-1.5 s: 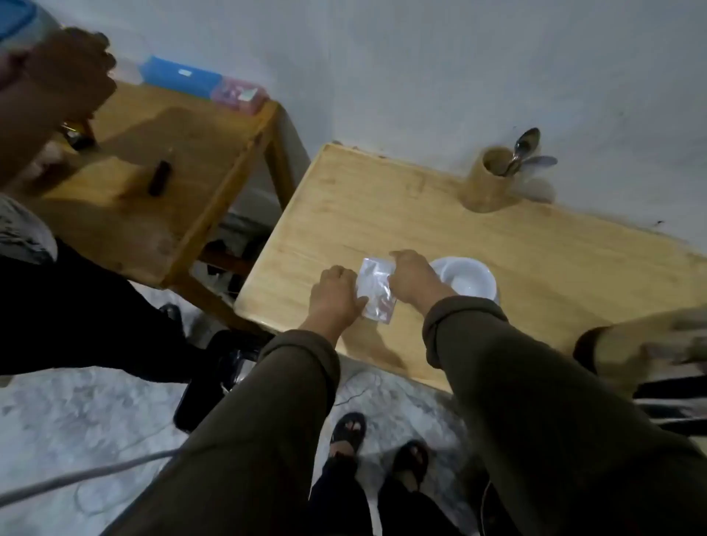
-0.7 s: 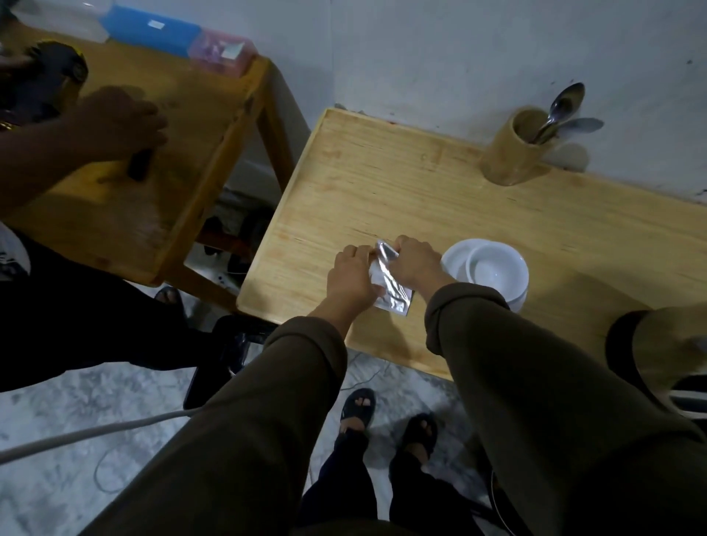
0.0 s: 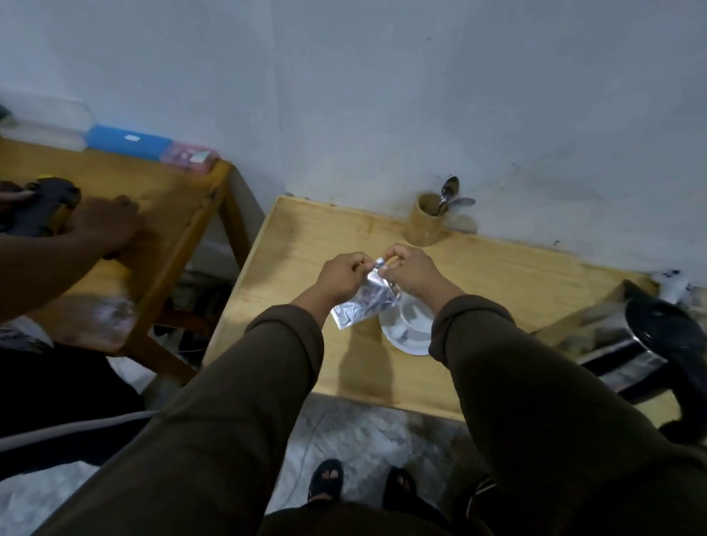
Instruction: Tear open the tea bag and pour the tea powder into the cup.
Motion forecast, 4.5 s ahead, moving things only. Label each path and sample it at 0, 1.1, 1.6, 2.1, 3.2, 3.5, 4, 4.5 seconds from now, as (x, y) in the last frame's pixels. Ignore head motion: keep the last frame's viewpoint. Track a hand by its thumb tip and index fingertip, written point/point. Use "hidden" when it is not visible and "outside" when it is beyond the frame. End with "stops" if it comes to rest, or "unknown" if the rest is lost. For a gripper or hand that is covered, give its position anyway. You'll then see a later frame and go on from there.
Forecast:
silver foil tea sachet: (365, 301) (426, 290) (415, 298) (422, 313) (437, 293) stops
left hand: (370, 266)/(372, 273) (418, 250)/(425, 262) (398, 261)/(408, 273) (409, 287)/(400, 297) (407, 254)/(419, 289) (412, 252)/(414, 290) (425, 256)/(432, 287) (428, 263)/(428, 285)
right hand: (377, 272)/(382, 268) (435, 258)/(435, 262) (439, 288)/(439, 291) (446, 322)/(439, 306) (443, 304)/(459, 317) (440, 298)/(452, 308) (439, 299)/(455, 309) (434, 300)/(446, 305)

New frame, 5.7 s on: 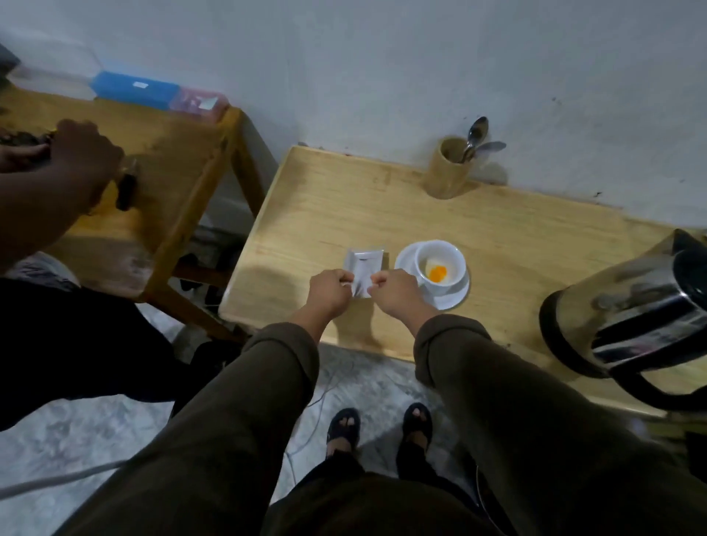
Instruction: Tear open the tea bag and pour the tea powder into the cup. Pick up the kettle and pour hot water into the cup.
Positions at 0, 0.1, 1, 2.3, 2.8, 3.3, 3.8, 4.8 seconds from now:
steel electric kettle with black handle: (635, 315) (635, 315) (635, 315) (606, 275) (544, 267) (537, 261) (541, 243) (538, 220)
left hand: (348, 276)/(350, 269) (352, 284)/(346, 274) (450, 306)/(423, 274) (458, 300)/(419, 261) (447, 309)/(418, 262) (437, 311)/(418, 260) stops
right hand: (375, 281)/(367, 288) (373, 287)/(369, 298) (627, 260)/(616, 237) outside (595, 211)/(570, 177) (549, 195)/(528, 174) (539, 181)/(515, 163) (524, 152)/(496, 153)

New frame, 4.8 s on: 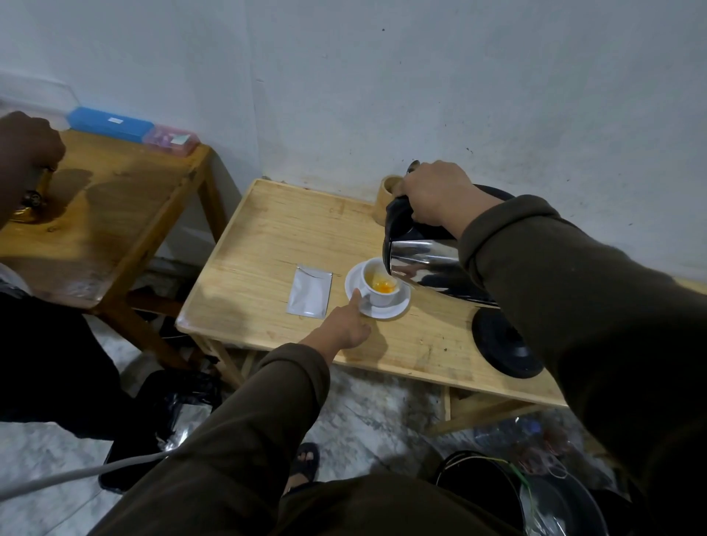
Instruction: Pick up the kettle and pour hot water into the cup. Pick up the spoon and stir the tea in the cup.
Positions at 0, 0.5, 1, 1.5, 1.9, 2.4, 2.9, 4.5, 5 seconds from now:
steel electric kettle with black handle: (444, 252) (435, 243) (454, 258) (549, 276) (586, 312) (577, 323) (561, 308) stops
metal spoon: (418, 185) (418, 185) (418, 185) (418, 185) (418, 185) (418, 185) (418, 185) (423, 183) (437, 152)
left hand: (368, 325)/(356, 285) (369, 326)/(356, 285) (373, 329)/(358, 285) (393, 327)/(358, 290) (396, 322)/(356, 289) (394, 322)/(355, 290) (388, 327)/(354, 289) (364, 310)/(347, 291) (370, 308)/(355, 293)
right hand: (419, 196)/(404, 198) (398, 192)/(385, 200) (441, 190)/(433, 183) (595, 254)/(606, 246) (602, 322)/(616, 318) (586, 344)/(596, 338) (558, 368)/(598, 388) (424, 178)/(416, 187) (446, 146)/(444, 152)

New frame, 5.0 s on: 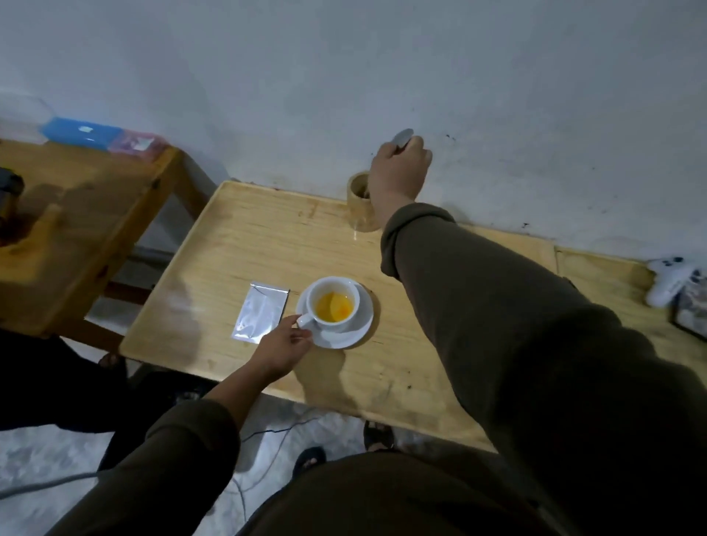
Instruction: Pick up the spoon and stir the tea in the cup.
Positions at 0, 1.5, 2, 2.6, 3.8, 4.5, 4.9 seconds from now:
metal spoon: (395, 146) (324, 300) (337, 295) (322, 291) (331, 289) (328, 303) (330, 304)
left hand: (313, 339)/(304, 318) (311, 350)/(297, 314) (315, 358)/(290, 309) stops
right hand: (395, 141)/(399, 146) (342, 281)/(338, 288) (346, 281)/(343, 279) (329, 273)/(326, 279) (336, 274)/(335, 275) (337, 281)/(330, 286) (338, 279)/(332, 286)

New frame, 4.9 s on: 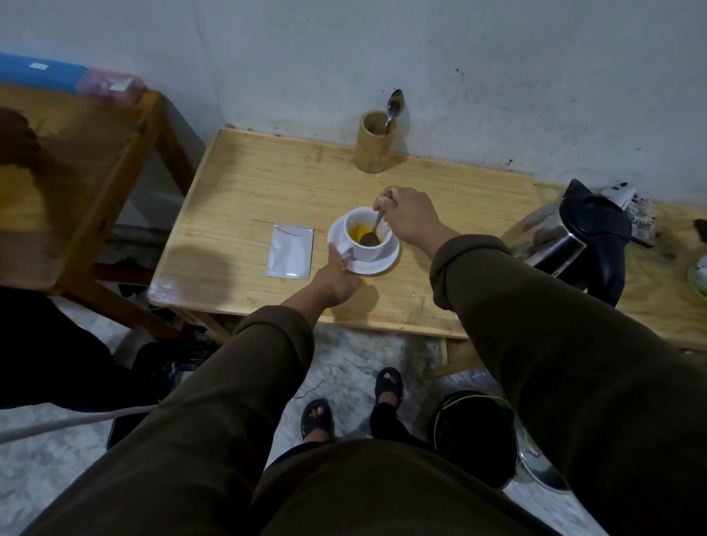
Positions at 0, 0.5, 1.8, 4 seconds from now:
metal spoon: (377, 224) (378, 220) (375, 229) (419, 263)
right hand: (386, 198)/(376, 209) (387, 200)/(377, 203) (382, 217)/(376, 227) (415, 284)/(416, 285)

